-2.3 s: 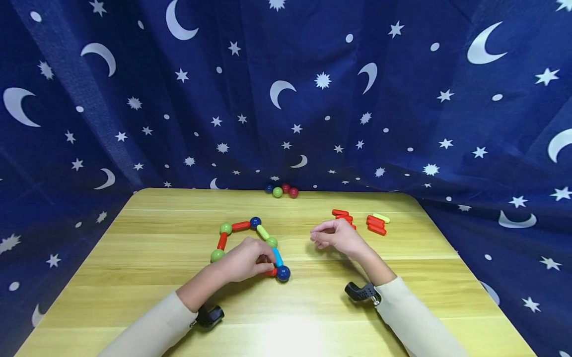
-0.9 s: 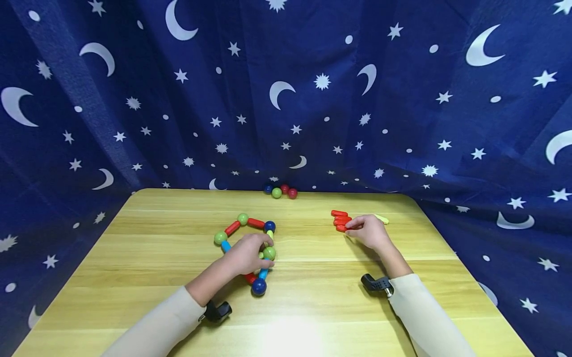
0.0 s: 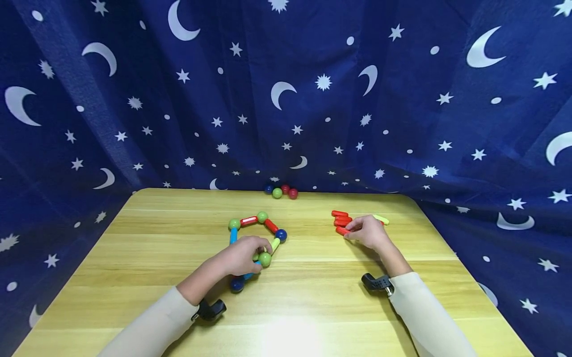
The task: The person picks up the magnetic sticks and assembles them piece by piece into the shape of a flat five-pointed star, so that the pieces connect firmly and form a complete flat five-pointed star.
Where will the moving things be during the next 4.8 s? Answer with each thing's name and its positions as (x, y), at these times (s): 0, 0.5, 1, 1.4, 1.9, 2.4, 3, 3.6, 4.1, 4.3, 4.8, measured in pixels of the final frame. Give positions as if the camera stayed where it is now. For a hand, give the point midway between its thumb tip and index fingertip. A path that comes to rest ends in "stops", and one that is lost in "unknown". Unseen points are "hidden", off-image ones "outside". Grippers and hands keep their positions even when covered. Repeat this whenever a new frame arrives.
red magnetic stick: (343, 231) (314, 245) (289, 261) (281, 262) (278, 263) stops
red magnetic stick: (342, 223) (342, 223) (342, 223) (342, 223) (342, 223) (342, 223) (342, 224) (342, 224) (314, 233) (300, 240) (287, 245)
right hand: (353, 236) (323, 251) (298, 267) (289, 268) (287, 267) (336, 226) (349, 226) (349, 227) (319, 237) (306, 244) (292, 247)

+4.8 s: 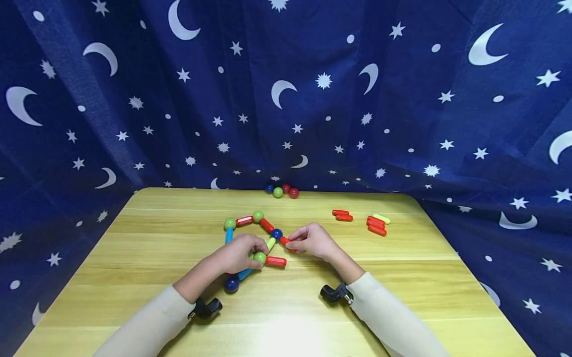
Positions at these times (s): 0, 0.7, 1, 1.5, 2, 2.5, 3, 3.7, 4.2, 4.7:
crimson magnetic ball: (294, 192) (294, 192) (294, 192) (294, 193) (296, 194) (298, 207) (296, 239) (289, 256) (289, 257) (287, 260)
right hand: (293, 247) (297, 214) (300, 197) (298, 193) (300, 194) (303, 208) (302, 243) (295, 260) (297, 248) (285, 240)

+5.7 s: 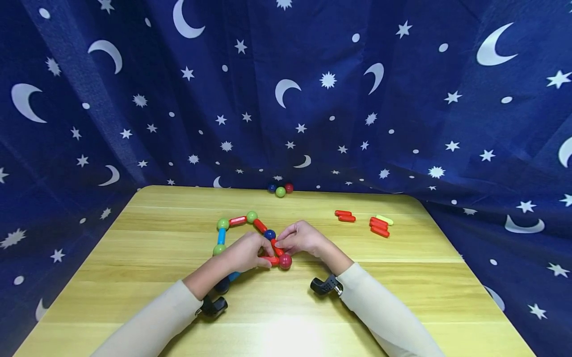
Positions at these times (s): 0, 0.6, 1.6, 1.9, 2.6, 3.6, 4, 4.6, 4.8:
red magnetic stick: (271, 261) (269, 265) (258, 275) (250, 274) hidden hidden hidden hidden hidden
red magnetic stick: (277, 248) (278, 251) (271, 270) (264, 271) (256, 271) stops
red magnetic stick: (347, 218) (347, 218) (347, 218) (347, 218) (344, 219) (345, 221) (339, 228) (314, 245) (308, 252)
crimson magnetic ball: (285, 261) (285, 265) (264, 284) (254, 284) (242, 278) stops
left hand: (277, 267) (270, 252) (287, 254) (284, 261) stops
right hand: (281, 247) (309, 246) (353, 222) (351, 220) (351, 222) (351, 223) (344, 231) (318, 251) (311, 258)

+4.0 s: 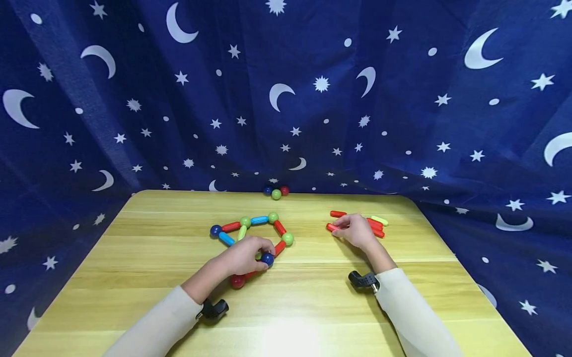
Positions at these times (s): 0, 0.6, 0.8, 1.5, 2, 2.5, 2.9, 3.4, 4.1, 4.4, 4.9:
red magnetic stick: (334, 229) (309, 247) (303, 253) (286, 261) stops
red magnetic stick: (338, 213) (338, 213) (338, 213) (338, 213) (338, 213) (338, 213) (339, 214) (337, 215) (309, 234) (301, 242) (297, 246)
right hand: (340, 232) (314, 253) (307, 260) (290, 268) (296, 256) (344, 214) (346, 215) (343, 217) (315, 238) (307, 248) (304, 251)

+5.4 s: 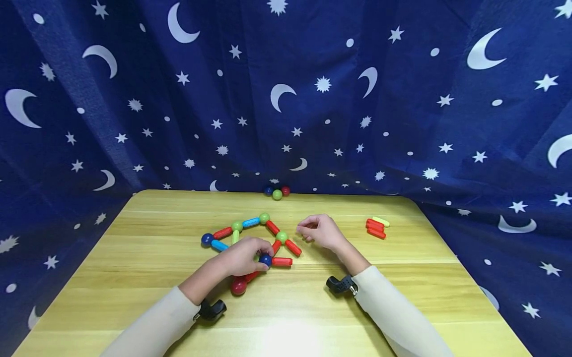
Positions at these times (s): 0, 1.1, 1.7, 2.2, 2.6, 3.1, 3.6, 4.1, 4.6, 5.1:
crimson magnetic ball: (286, 190) (286, 190) (286, 192) (290, 194) (294, 204) (297, 226) (300, 248) (297, 262) stops
right hand: (303, 231) (293, 191) (292, 192) (296, 194) (298, 205) (302, 227) (305, 251) (302, 265) (300, 263) (293, 246)

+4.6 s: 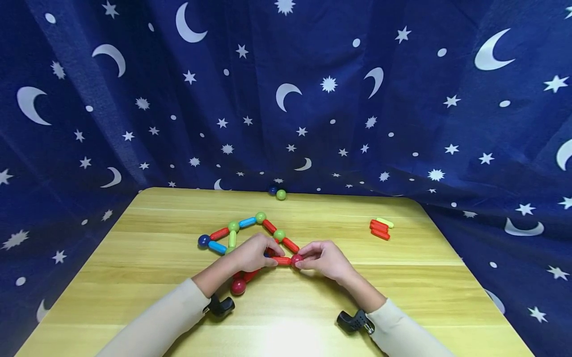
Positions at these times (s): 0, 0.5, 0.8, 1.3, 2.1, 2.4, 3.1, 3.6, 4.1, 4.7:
red magnetic stick: hidden hidden hidden hidden hidden hidden (221, 251) (219, 252) (220, 239) (220, 239)
red magnetic stick: (250, 276) (250, 276) (249, 276) (249, 276) (250, 275) (248, 275) (234, 269) (224, 264) (222, 253) (222, 253)
red magnetic stick: (282, 261) (281, 261) (281, 261) (280, 259) (280, 263) (278, 266) (261, 278) (261, 281) (249, 279) (247, 279)
red magnetic stick: (290, 245) (290, 245) (290, 247) (287, 248) (288, 250) (287, 253) (275, 270) (273, 274) (262, 276) (260, 275)
crimson magnetic ball: (238, 287) (238, 287) (238, 287) (237, 287) (237, 288) (232, 287) (210, 264) (209, 266) (206, 249) (206, 249)
crimson magnetic ball: (297, 261) (296, 261) (297, 262) (296, 260) (296, 264) (294, 268) (271, 288) (268, 289) (251, 288) (250, 288)
left hand: (286, 264) (287, 266) (286, 266) (286, 265) (280, 254) (277, 255) (278, 255) (287, 259) (280, 262) (281, 262)
right hand: (303, 262) (297, 245) (293, 247) (292, 248) (301, 256) (321, 243) (387, 229) (388, 234) (388, 238) (388, 240)

